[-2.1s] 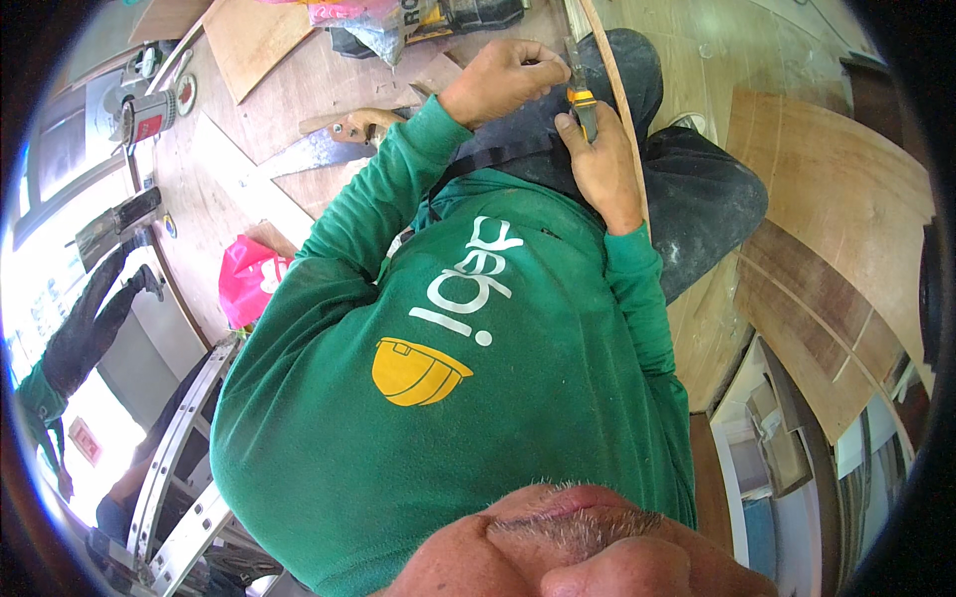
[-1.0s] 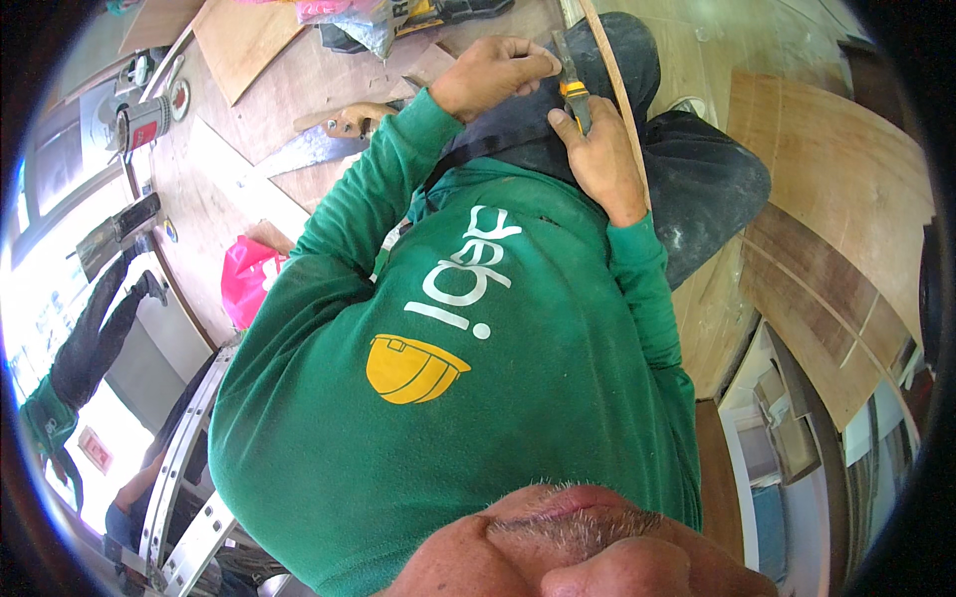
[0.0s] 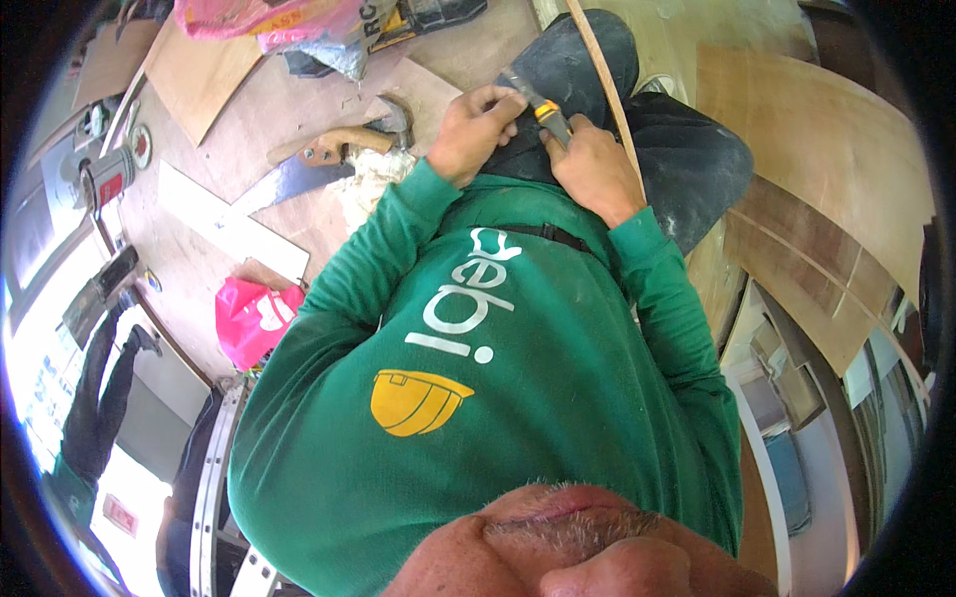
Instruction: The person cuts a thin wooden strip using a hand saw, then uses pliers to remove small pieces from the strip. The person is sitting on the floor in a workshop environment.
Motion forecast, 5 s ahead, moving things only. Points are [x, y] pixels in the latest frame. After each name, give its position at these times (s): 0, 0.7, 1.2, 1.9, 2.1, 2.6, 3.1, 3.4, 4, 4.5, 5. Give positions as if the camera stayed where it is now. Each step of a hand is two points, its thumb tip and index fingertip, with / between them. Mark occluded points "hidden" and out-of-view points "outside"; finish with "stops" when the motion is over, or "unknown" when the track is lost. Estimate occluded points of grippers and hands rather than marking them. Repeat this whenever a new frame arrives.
yellow and grey pliers: [547, 112] [519, 107] [536, 100] [538, 109] [536, 109] [541, 107] [559, 123] [560, 123] [550, 136] [534, 109] [420, 72]
left hand: [523, 100]/[523, 107] [493, 106]/[497, 114] [479, 96]/[500, 103] [504, 108]/[507, 116] [503, 111]/[505, 119] [505, 107]/[513, 110] [484, 98]/[495, 107] [482, 101]/[495, 109] [495, 105]/[501, 108] [441, 91]/[457, 96] [344, 93]/[346, 95]
right hand: [550, 135]/[573, 143] [532, 129]/[561, 134] [537, 123]/[572, 136] [540, 129]/[569, 131] [539, 129]/[570, 129] [542, 135]/[582, 133] [555, 152]/[575, 149] [558, 152]/[578, 144] [544, 164]/[550, 172] [536, 137]/[557, 129] [447, 85]/[456, 72]

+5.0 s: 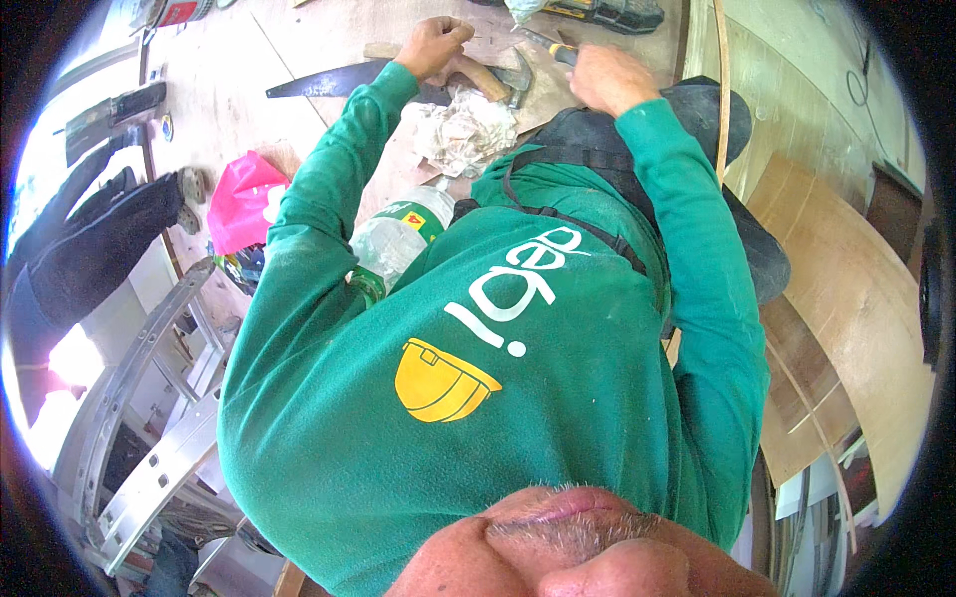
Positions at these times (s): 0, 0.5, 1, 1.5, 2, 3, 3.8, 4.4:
yellow and grey pliers: [557, 51] [540, 41] [556, 54] [546, 54] [588, 81] stops
long plywood sheet with red-marked edge: [851, 298] [851, 298] [851, 298] [851, 298] [851, 298] [851, 298] [866, 314] [883, 302]
left hand: [472, 31]/[468, 35] [483, 32]/[481, 30] [430, 27]/[432, 24] [437, 35]/[432, 32] [621, 169]/[623, 160] [695, 211]/[717, 198] [699, 194]/[717, 186] [699, 209]/[735, 195]
right hand: [577, 75]/[586, 69] [553, 64]/[562, 51] [562, 78]/[587, 59] [553, 80]/[575, 48] [806, 399]/[829, 364] [742, 426]/[779, 394] [862, 402]/[861, 398] [890, 365]/[884, 367]

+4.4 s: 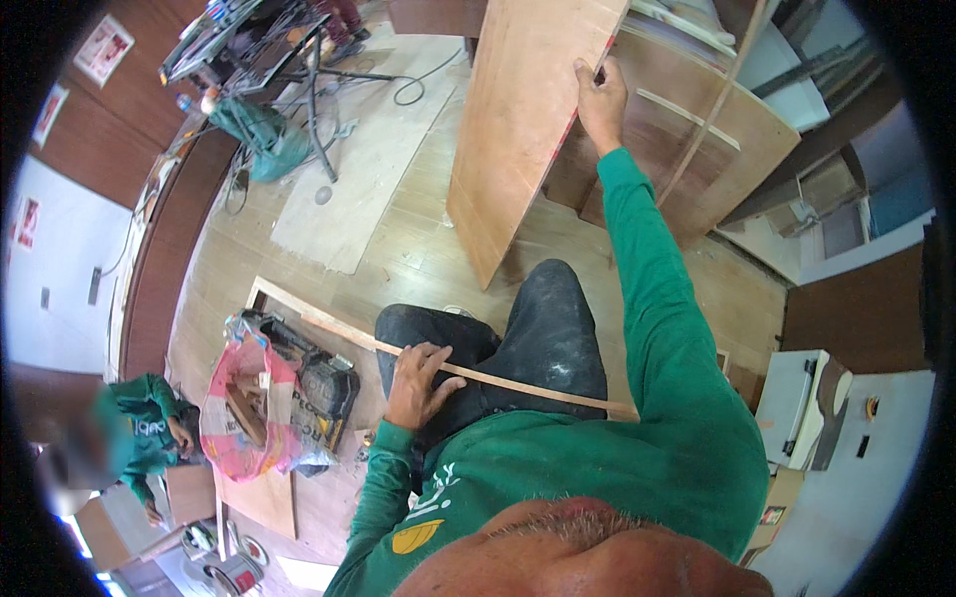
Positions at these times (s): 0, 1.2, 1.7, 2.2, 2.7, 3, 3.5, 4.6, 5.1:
long thin wooden strip: [485, 379] [485, 379] [485, 379] [485, 379] [485, 379] [528, 384] [704, 256] [514, 269] [489, 261]
long plywood sheet with red-marked edge: [526, 104] [376, 201] [324, 185] [384, 190] [465, 237] [462, 232] [473, 239] [469, 335] [459, 330]
left hand: [460, 383]/[448, 349] [323, 204]/[330, 208] [234, 227]/[248, 212] [224, 259]/[237, 237] [349, 286]/[361, 269] [353, 264]/[362, 252] [364, 259]/[374, 251] [340, 369]/[342, 359] [320, 352]/[323, 351]
right hand: [577, 62]/[588, 67] [423, 223]/[442, 177] [568, 206]/[589, 204] [638, 191]/[630, 202] [541, 407]/[549, 386] [541, 396]/[548, 386] [809, 387]/[816, 399] [434, 261]/[436, 249] [582, 289]/[601, 243]

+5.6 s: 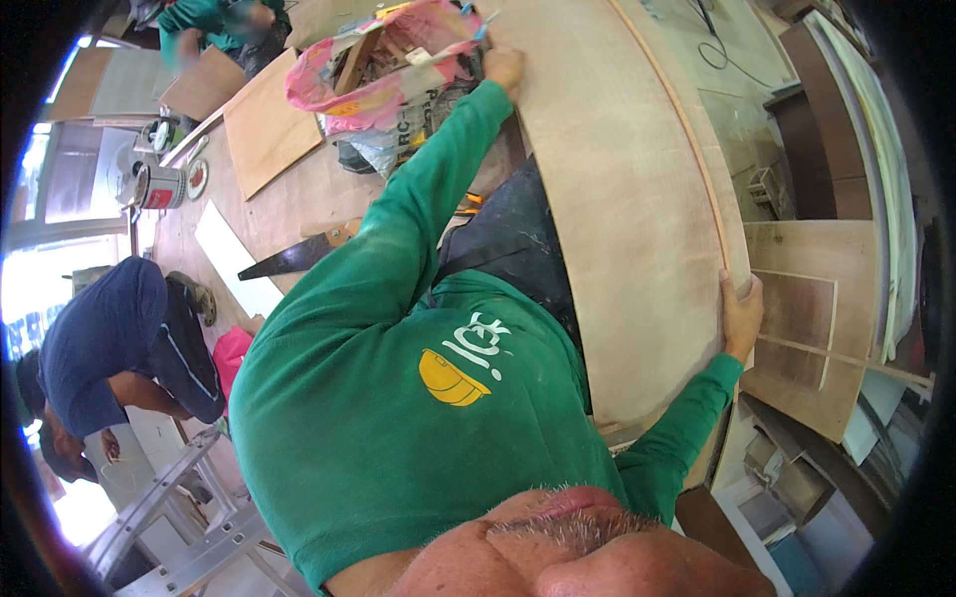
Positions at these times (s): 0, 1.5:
long thin wooden strip: [699, 157] [671, 188]
left hand: [518, 56]/[520, 57] [690, 241]/[698, 235]
right hand: [724, 275]/[751, 277] [718, 367]/[729, 360]

